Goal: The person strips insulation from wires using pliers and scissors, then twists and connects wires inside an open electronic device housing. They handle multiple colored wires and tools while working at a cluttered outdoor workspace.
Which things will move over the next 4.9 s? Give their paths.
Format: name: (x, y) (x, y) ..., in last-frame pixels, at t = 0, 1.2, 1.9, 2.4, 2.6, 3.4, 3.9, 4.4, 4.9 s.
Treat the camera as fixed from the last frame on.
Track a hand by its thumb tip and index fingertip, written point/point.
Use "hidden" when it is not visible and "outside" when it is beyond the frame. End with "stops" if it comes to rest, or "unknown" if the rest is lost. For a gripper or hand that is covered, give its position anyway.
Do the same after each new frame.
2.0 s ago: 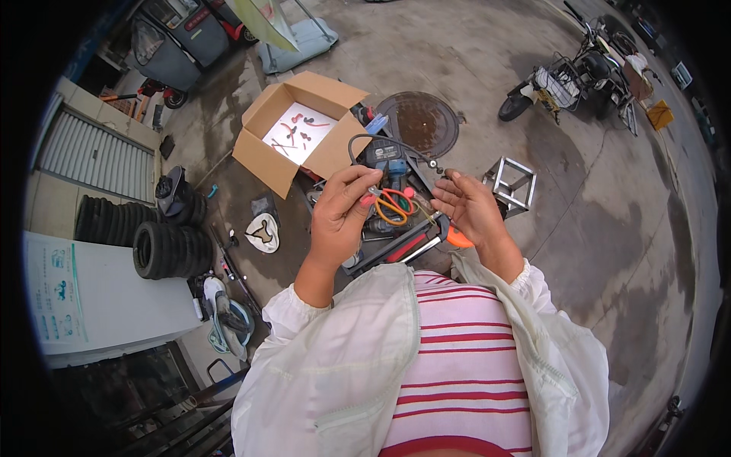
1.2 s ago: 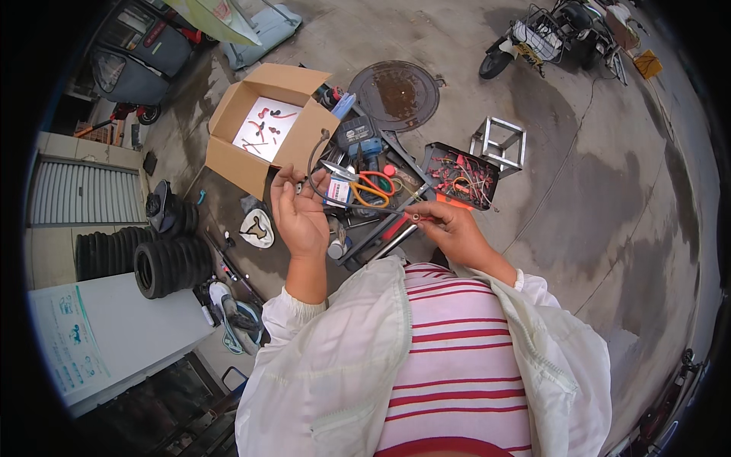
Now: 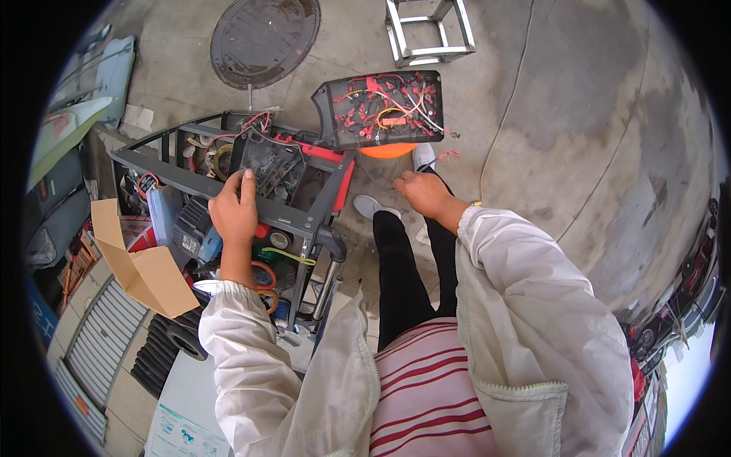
long white wire: (418, 110) (418, 110) (418, 110) (418, 110) (418, 110) (418, 110) (418, 110) (416, 113) (399, 107)
left hand: (253, 173)/(249, 175) (265, 174)/(261, 179) stops
right hand: (408, 192)/(404, 188) (381, 159)/(383, 143) (374, 162)/(383, 150) (368, 139)/(362, 119) (371, 111)/(366, 90) (371, 122)/(380, 106) (376, 112)/(380, 85) (384, 123)/(387, 117) (382, 138)/(380, 118)

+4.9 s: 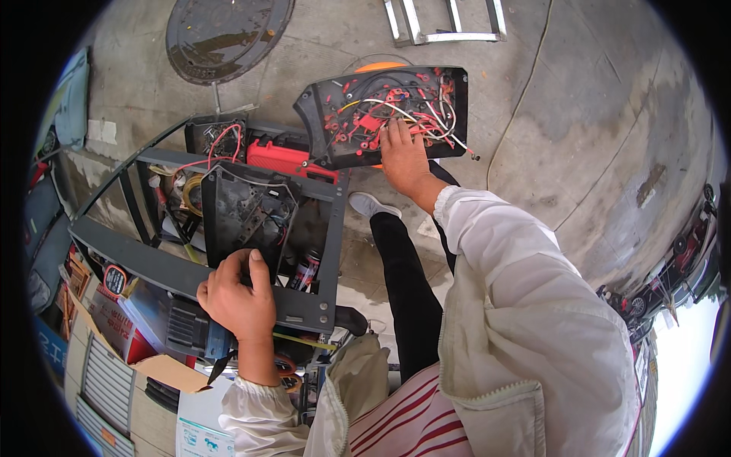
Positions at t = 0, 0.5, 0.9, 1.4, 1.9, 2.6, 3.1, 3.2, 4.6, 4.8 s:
long white wire: (413, 115) (397, 110) (403, 113) (403, 113) (413, 116) (441, 141) (402, 109) (400, 107) (400, 88) (406, 85)
right hand: (389, 151)/(386, 124) (414, 106)/(435, 89) (395, 141)/(411, 107) (430, 158)/(444, 139) (442, 154)/(439, 151) (442, 192)/(432, 190) (418, 131)/(437, 112) (416, 131)/(439, 110) (411, 123)/(411, 118) (411, 127)/(415, 100)

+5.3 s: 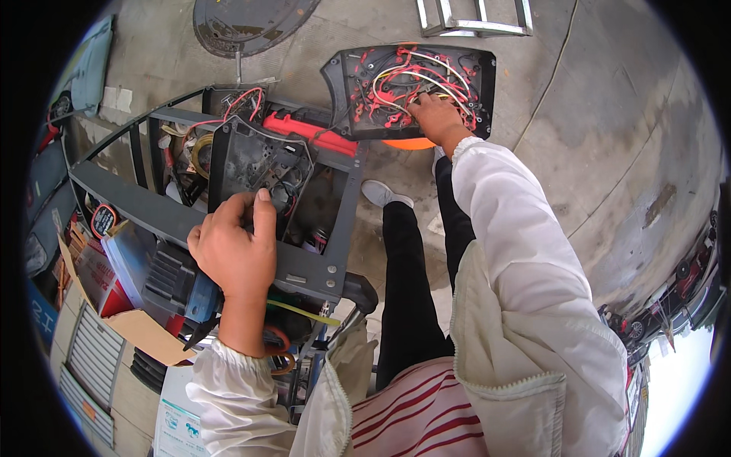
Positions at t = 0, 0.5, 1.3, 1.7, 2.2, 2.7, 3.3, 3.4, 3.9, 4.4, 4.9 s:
tangle of red and yellow wires: (415, 90) (413, 91) (410, 91) (408, 91) (415, 91) (418, 91) (428, 93) (428, 91) (438, 93) (430, 97) (430, 97)
right hand: (427, 117)/(417, 108) (428, 116)/(424, 107) (420, 93)/(416, 89) (424, 96)/(421, 94) (416, 118)/(413, 107) (410, 104)/(409, 95) (431, 113)/(425, 104) (420, 110)/(415, 98) (413, 97)/(407, 87) (389, 144)/(383, 120) (421, 169)/(418, 153)

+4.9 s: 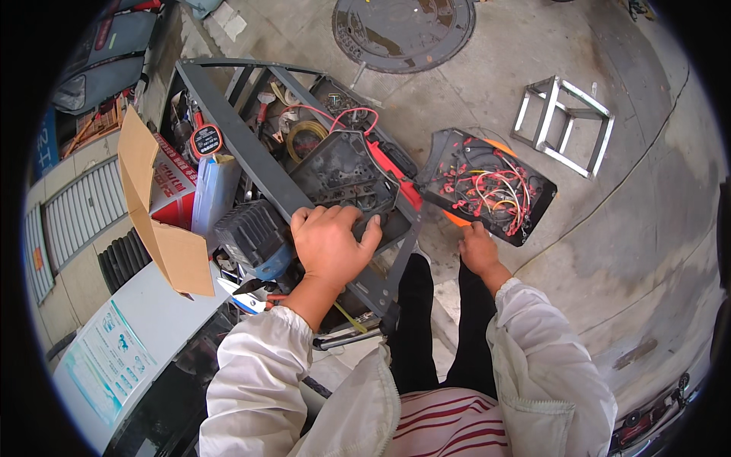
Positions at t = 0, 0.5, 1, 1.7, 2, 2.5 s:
black plastic tray of screws and metal parts: (346, 178) (346, 178) (346, 178) (346, 187) (343, 203) (345, 224)
left hand: (374, 221)/(356, 224) (372, 218)/(357, 221) (341, 209)/(350, 201) (343, 224)/(353, 214) stops
right hand: (462, 244)/(466, 232) (473, 246)/(477, 240) (439, 225)/(446, 211) (371, 182)/(374, 165) (372, 229)/(371, 192) (365, 247)/(371, 220)

